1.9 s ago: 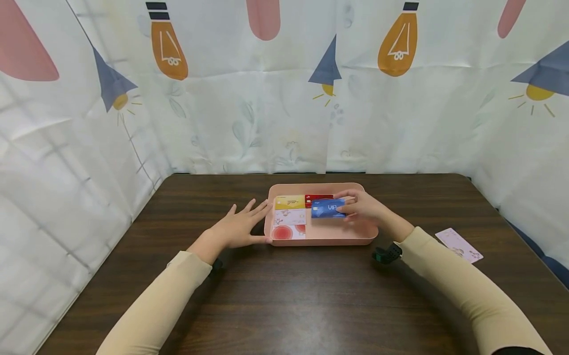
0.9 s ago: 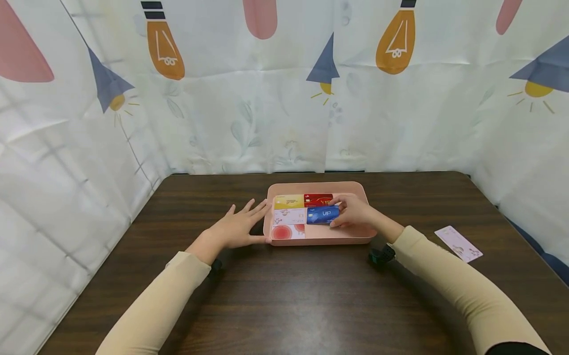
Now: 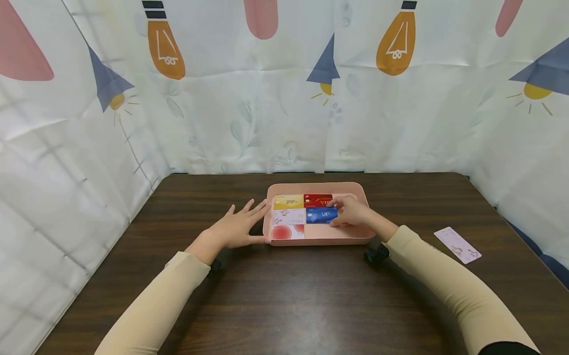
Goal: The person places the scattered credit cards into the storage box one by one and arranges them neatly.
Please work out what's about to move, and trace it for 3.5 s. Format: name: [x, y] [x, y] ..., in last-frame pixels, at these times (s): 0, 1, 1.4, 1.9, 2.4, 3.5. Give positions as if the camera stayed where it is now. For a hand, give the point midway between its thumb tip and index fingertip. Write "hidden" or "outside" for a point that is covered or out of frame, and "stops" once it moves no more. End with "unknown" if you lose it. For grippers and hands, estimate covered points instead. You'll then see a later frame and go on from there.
right hand: [320, 216] [319, 216] [319, 216] [319, 214] [334, 203] [401, 217]

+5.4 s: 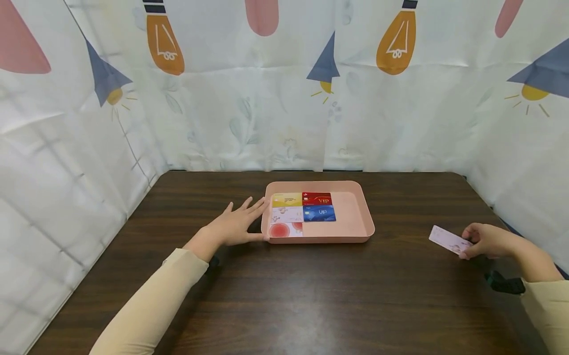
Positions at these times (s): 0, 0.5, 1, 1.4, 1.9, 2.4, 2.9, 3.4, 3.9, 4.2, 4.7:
pale pink floral card: hidden hidden [446, 234] [444, 232] [439, 225] [427, 212] [403, 206] [380, 207] [358, 209] [349, 211] [333, 218]

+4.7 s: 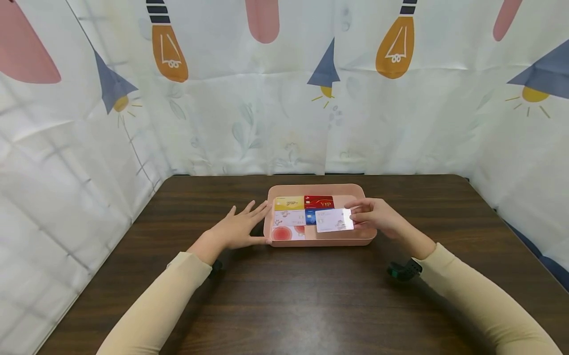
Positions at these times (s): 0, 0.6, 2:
pale pink floral card: [334, 220] [325, 226] [322, 231]
right hand: [341, 214] [330, 219] [328, 233]

